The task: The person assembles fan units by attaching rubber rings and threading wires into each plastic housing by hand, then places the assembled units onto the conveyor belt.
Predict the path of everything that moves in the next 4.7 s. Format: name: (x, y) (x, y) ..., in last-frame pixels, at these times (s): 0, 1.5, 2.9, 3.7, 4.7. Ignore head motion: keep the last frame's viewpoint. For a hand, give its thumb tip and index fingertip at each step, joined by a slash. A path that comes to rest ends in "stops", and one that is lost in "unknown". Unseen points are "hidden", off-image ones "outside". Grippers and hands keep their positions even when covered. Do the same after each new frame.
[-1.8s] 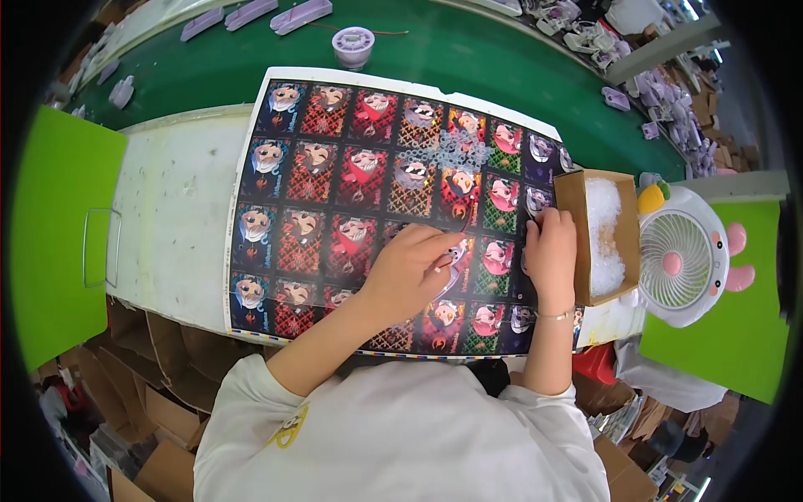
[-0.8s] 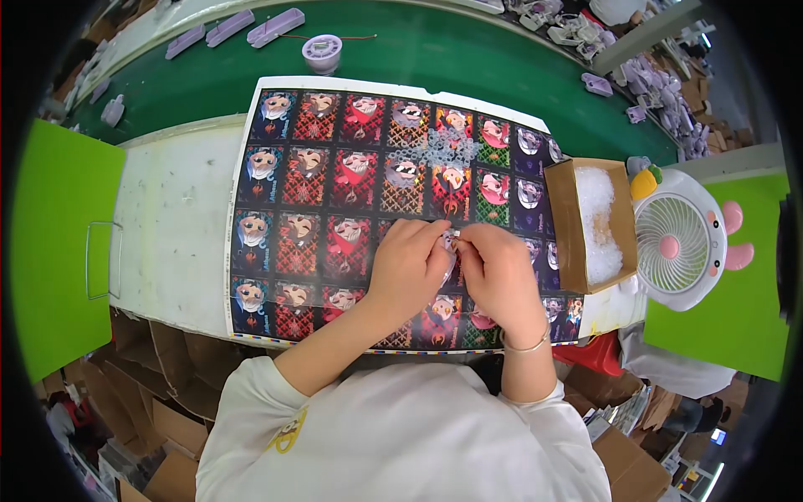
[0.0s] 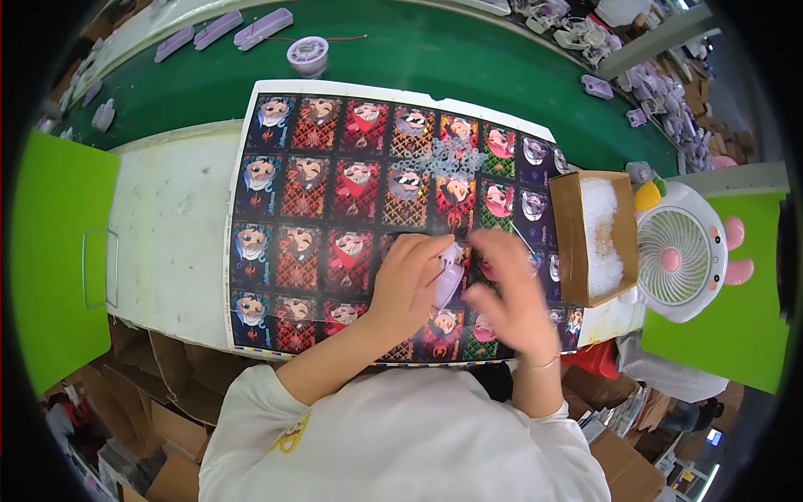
lilac fan housing with wires: (447, 275) (470, 57) stops
lilac fan housing with wires: (640, 172) (567, 65) (408, 250) hidden (443, 296)
left hand: (433, 267)/(446, 239) (414, 244)/(422, 217) (433, 280)/(441, 265) (455, 297)/(470, 280) (437, 270)/(454, 247)
right hand: (470, 289)/(478, 234) (558, 82)/(576, 62) (495, 212)/(495, 209) (481, 297)/(484, 289) (461, 278)/(456, 264)

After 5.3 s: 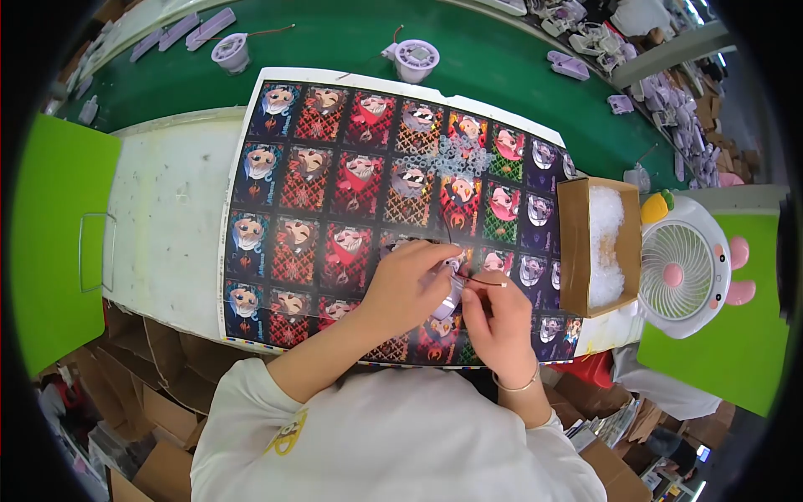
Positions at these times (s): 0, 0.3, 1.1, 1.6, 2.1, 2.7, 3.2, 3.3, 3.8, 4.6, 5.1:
lilac fan housing with wires: (448, 289) (447, 292) (446, 298) (433, 288) (441, 287) (451, 284) (470, 293) (468, 294) (463, 289) (476, 298) (472, 299)
thin metal pick tool: (520, 248) (520, 248) (520, 248) (520, 248) (520, 248) (520, 248) (520, 248) (520, 248) (520, 248) (520, 248) (524, 267)
small translucent rubber ring: hidden hidden hidden hidden hidden (503, 196) (501, 335) (500, 338) hidden hidden hidden
left hand: (439, 268)/(454, 250) (443, 267)/(454, 247) (440, 261)/(455, 249) (392, 267)/(406, 248) (430, 316)/(466, 283) (452, 324)/(474, 324) (480, 335)/(492, 327) (478, 336)/(490, 327) (478, 334)/(495, 319) (459, 283)/(477, 264) (464, 284)/(483, 264)
right hand: (469, 292)/(471, 285) (467, 282)/(467, 265) (511, 250)/(501, 244) (463, 272)/(460, 255) (474, 183)/(482, 183) (505, 207)/(514, 213) (500, 343)/(512, 337) (498, 341)/(509, 334) (505, 324)/(507, 322) (491, 281)/(488, 273) (511, 261)/(513, 254)

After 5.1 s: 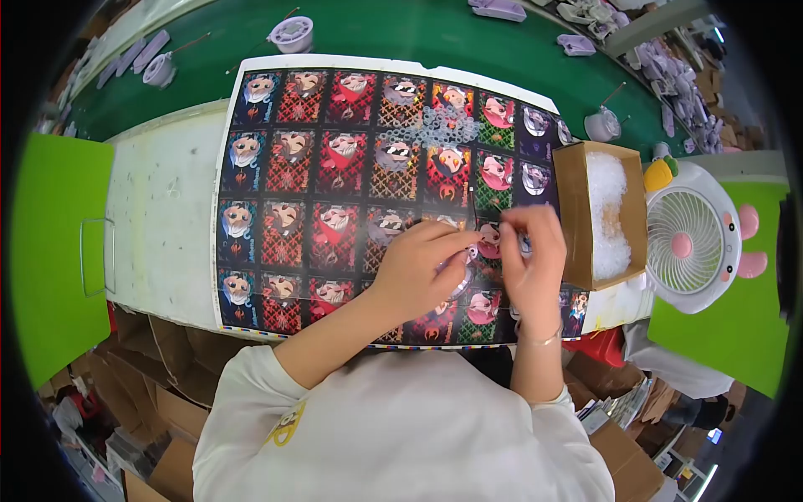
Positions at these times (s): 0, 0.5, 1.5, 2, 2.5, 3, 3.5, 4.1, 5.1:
lilac fan housing with wires: (458, 270) (454, 270) (450, 263) (489, 21) (473, 14) stops
lilac fan housing with wires: (602, 124) (602, 124) (602, 124) (602, 124) (578, 119) (423, 259) (401, 228) hidden (435, 254)
thin metal pick tool: (521, 238) (473, 264) (521, 210) (532, 220) stops
left hand: (456, 257)/(475, 236) (452, 251)/(467, 229) (450, 241)/(461, 227) (407, 217)/(405, 174) (426, 224)/(434, 202) (412, 254)/(426, 219) (437, 285)/(446, 272) (462, 296)/(468, 284) (436, 244)/(449, 222)
right hand: (505, 232)/(507, 223) (480, 274)/(484, 273) (512, 230)/(519, 210) (473, 60)/(476, 26) (571, 109)/(583, 94) (457, 232)/(454, 200) (463, 148)/(461, 137) (479, 296)/(489, 287) (461, 246)/(455, 233)

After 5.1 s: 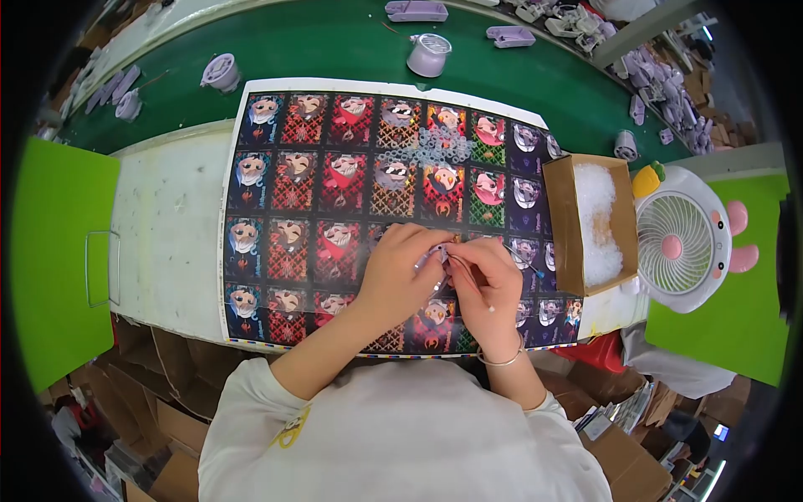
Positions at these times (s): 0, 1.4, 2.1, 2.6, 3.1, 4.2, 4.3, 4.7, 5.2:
lilac fan housing with wires: (433, 266) (433, 262) (437, 265) (437, 262) (423, 274) hidden hidden (436, 262) (445, 241)
thin metal pick tool: (532, 269) (451, 259) (455, 244) (516, 221) stops
left hand: (434, 257)/(445, 236) (431, 255)/(443, 232) (435, 251)/(443, 234) (425, 245)/(438, 230) (408, 282)/(412, 234) (464, 300)/(478, 284) (465, 301)/(478, 285) (480, 312)/(496, 291) (457, 278)/(463, 258)
right hand: (457, 258)/(450, 246) (460, 270)/(457, 257) (469, 252)/(459, 242) (470, 271)/(475, 244) (466, 170)/(464, 163) (492, 305)/(490, 274) (496, 303)/(492, 270) (503, 302)/(498, 259) (522, 250)/(521, 246)

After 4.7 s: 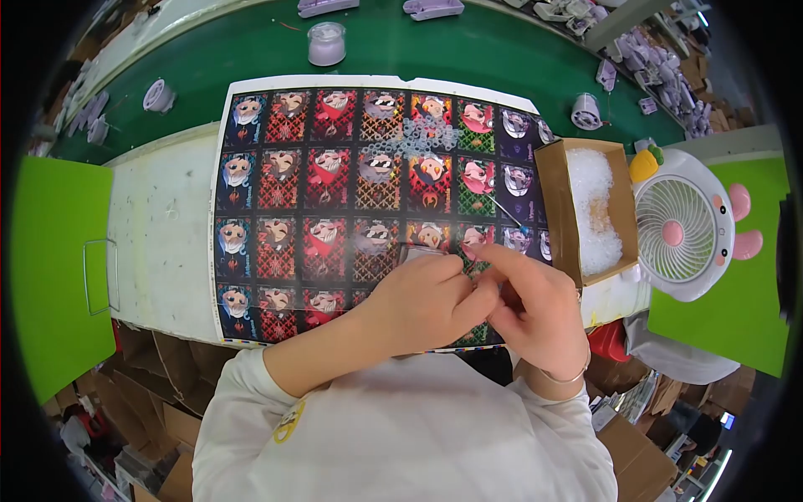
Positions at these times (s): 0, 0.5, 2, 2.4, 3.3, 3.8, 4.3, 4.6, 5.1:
lilac fan housing with wires: (420, 255) (431, 233) (443, 278) (439, 282) (412, 252) (456, 25) (468, 54) stops
lilac fan housing with wires: (586, 112) (586, 112) (586, 112) (586, 112) (586, 112) (550, 98) (538, 93) (475, 85) (321, 274)
thin metal pick tool: (506, 211) (506, 211) (463, 268) (461, 261) (521, 187) stops
left hand: (468, 306)/(483, 284) (445, 271)/(451, 250) (440, 266)/(452, 245) (442, 261)/(451, 244) (398, 231)/(401, 210) (359, 256)/(377, 237) (378, 266)/(395, 258) (362, 245)/(388, 222) (376, 275)/(377, 261)
right hand: (491, 296)/(482, 251) (512, 240)/(510, 236) (468, 282)/(473, 281) (464, 275)/(469, 276) (432, 286)/(437, 227) (479, 52)/(508, 42) (529, 71)/(537, 78) (487, 111)/(489, 54) (388, 131)/(386, 128)

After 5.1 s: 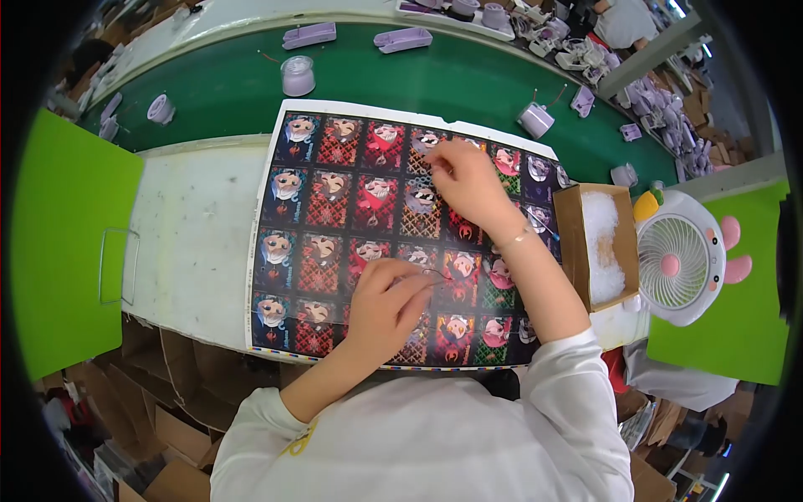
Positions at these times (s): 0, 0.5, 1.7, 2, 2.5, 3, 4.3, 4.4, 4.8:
lilac fan housing with wires: (399, 284) hidden (419, 276) (467, 278) (460, 282) (465, 283) stops
thin metal pick tool: (547, 230) (547, 230) (547, 230) (547, 230) (547, 230) (532, 216) (481, 267) (484, 269) (521, 252)
left hand: (422, 294)/(426, 280) (435, 306)/(445, 293) (476, 308)/(486, 291) (456, 286)/(462, 268) (456, 283)/(469, 260) (458, 279)/(475, 262) (459, 268)/(470, 252) (460, 267)/(471, 254) (461, 266)/(470, 260)
right hand: (438, 168)/(435, 165) (445, 210)/(446, 206) (494, 303)/(498, 298) (520, 286)/(523, 287) (483, 288)/(480, 272) (532, 232)/(532, 224) (484, 279)/(480, 266) (490, 274)/(485, 268) (525, 256)/(524, 252)

